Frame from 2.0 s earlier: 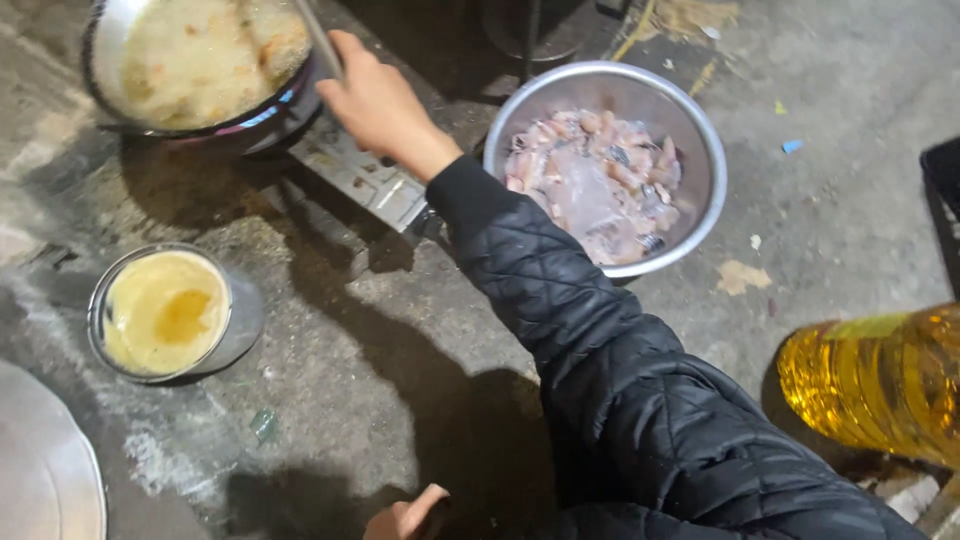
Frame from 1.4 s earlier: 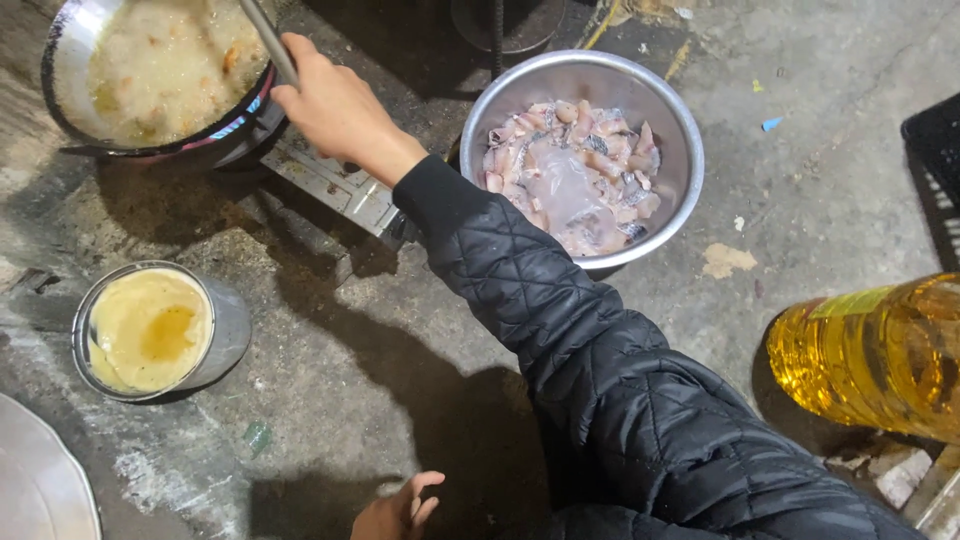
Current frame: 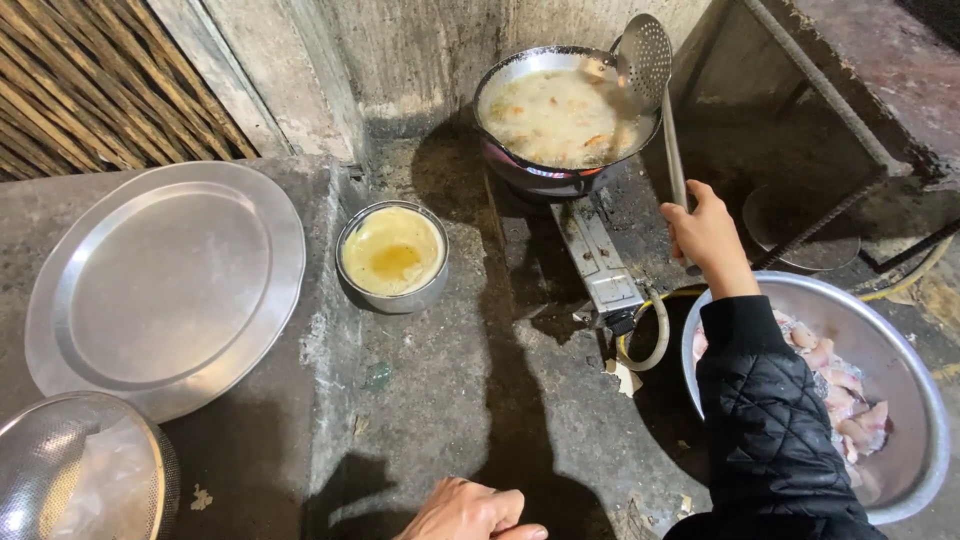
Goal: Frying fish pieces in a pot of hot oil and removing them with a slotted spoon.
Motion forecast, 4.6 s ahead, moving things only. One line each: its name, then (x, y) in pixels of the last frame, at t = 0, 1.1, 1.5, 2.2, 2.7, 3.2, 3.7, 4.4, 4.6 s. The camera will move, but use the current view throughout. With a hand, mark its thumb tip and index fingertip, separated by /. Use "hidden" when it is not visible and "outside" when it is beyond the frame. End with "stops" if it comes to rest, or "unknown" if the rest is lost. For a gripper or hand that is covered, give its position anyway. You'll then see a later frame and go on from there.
metal slotted spoon: (667, 132) (669, 135) (660, 141) (662, 139) (662, 140) (675, 154) (633, 169) (583, 164) (582, 164)
left hand: (542, 524)/(486, 529) outside/(484, 530) (506, 539)/(487, 528) (505, 538)/(485, 529) outside/(485, 529) outside/(488, 526) (511, 537)/(489, 524) (512, 535)/(490, 523) (506, 525)/(491, 517)
right hand: (668, 207)/(687, 182) (667, 208)/(687, 182) (661, 208)/(678, 186) (661, 208)/(677, 186) (661, 207)/(678, 186) (722, 173)/(739, 185) (685, 180)/(660, 193) (616, 188)/(602, 192) (620, 197)/(604, 199)

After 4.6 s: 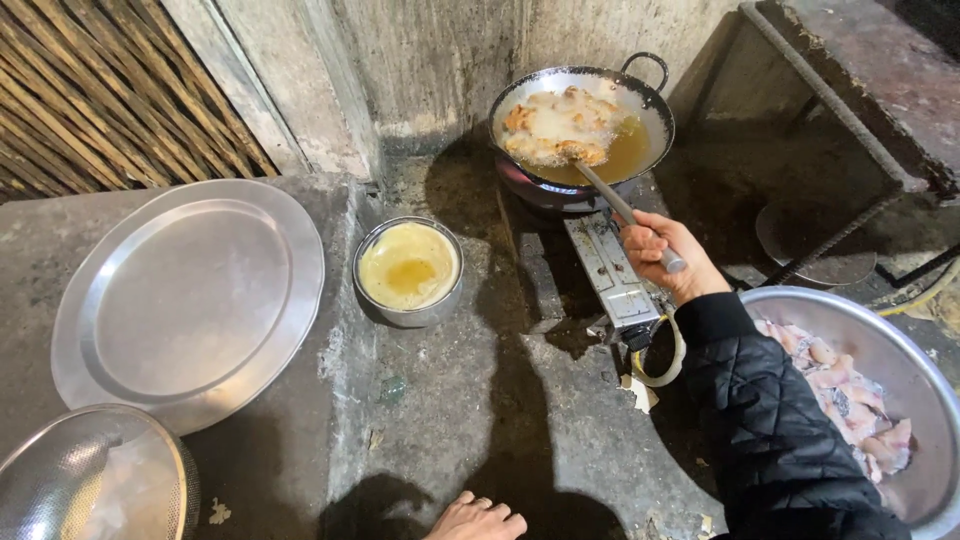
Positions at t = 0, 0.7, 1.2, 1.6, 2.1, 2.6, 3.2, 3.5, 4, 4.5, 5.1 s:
metal slotted spoon: (595, 181) (605, 178) (606, 176) (620, 180) (645, 168) (647, 164) (643, 167) (648, 163) (689, 126) (690, 133) (689, 140)
batch of fried fish pieces: (561, 125) (573, 115) (571, 115) (575, 122) (595, 122) (593, 123) (588, 128) (586, 130) (575, 137) stops
left hand: outside/(508, 535) outside/(512, 537) (516, 538)/(509, 533) outside/(510, 537) outside/(509, 536) outside/(507, 539) outside/(507, 535) outside/(508, 538) outside/(507, 537) outside/(509, 533) outside/(510, 530)
right hand: (633, 214)/(617, 215) (644, 236)/(630, 231) (642, 234)/(658, 255) (649, 239)/(659, 237) (674, 231)/(668, 217) (680, 229)/(681, 220) (673, 230)/(662, 213) (670, 230)/(682, 227) (689, 223)/(701, 191) (694, 225)/(710, 193) (693, 227)/(710, 197)

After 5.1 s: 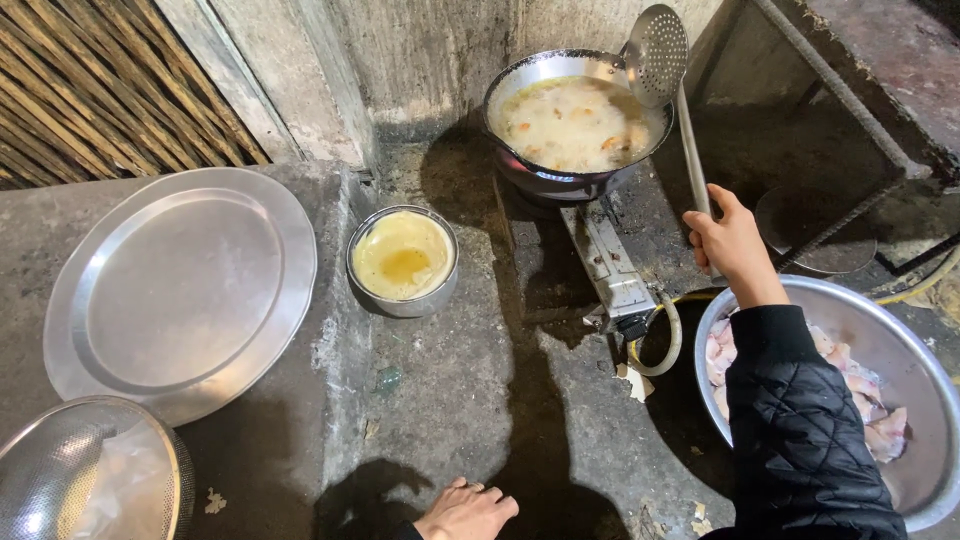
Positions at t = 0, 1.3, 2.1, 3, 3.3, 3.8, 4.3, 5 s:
metal slotted spoon: (687, 125) (685, 131) (683, 131) (682, 132) (681, 132) (679, 134) (676, 137) (665, 161)
right hand: (690, 215)/(708, 184) (688, 215)/(706, 188) (687, 216)/(705, 189) (688, 217)/(705, 190) (685, 217)/(703, 190) (683, 217)/(702, 190) (679, 216)/(696, 191) (723, 187)/(720, 193)

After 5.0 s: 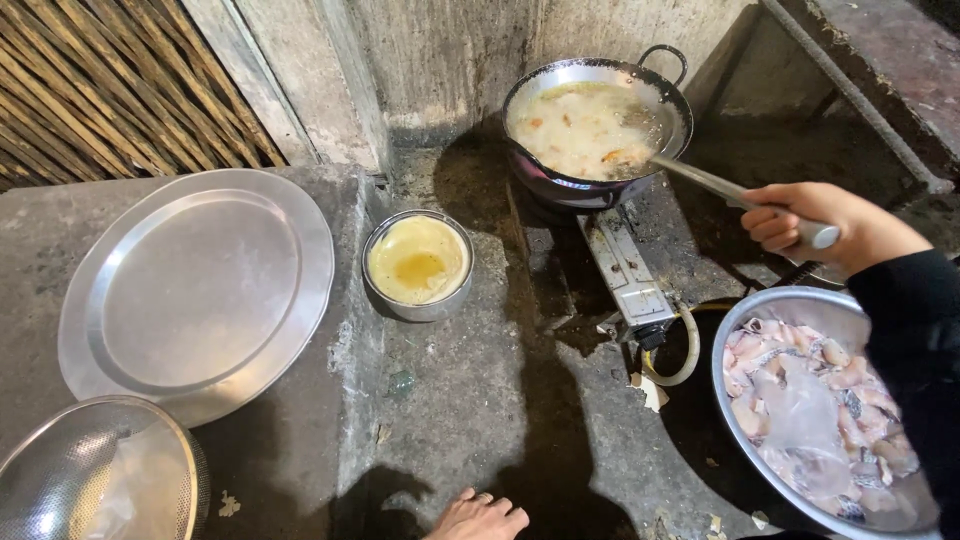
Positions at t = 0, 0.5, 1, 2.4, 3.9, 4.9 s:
metal slotted spoon: (687, 171) (632, 181) (613, 172) (628, 176) (626, 167) (655, 134)
batch of fried fish pieces: (585, 129) (576, 126) (574, 122) (595, 114) (605, 92) (630, 61)
left hand: outside/(510, 533) outside/(518, 531) outside/(516, 529) outside/(523, 530) outside/(529, 524) outside/(529, 524)
right hand: (746, 198)/(743, 204) (687, 202)/(662, 209) (655, 201)/(642, 204) (671, 238)/(649, 231) (653, 267)/(640, 248) (685, 218)/(674, 204)

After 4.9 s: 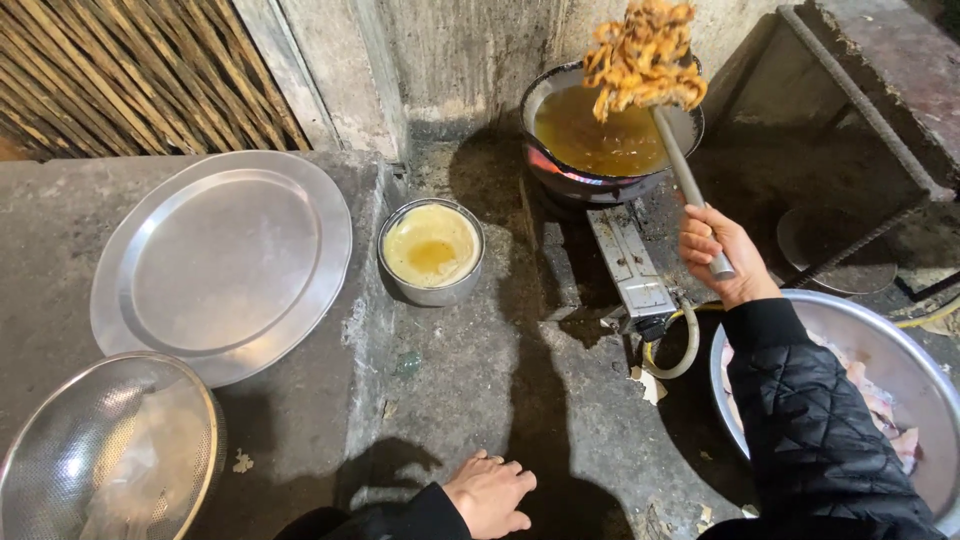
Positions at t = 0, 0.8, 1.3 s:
metal slotted spoon: (663, 127) (663, 152) hidden
batch of fried fish pieces: (643, 58) (626, 88) hidden
right hand: (688, 208)/(678, 196) (695, 219)/(695, 210) unknown

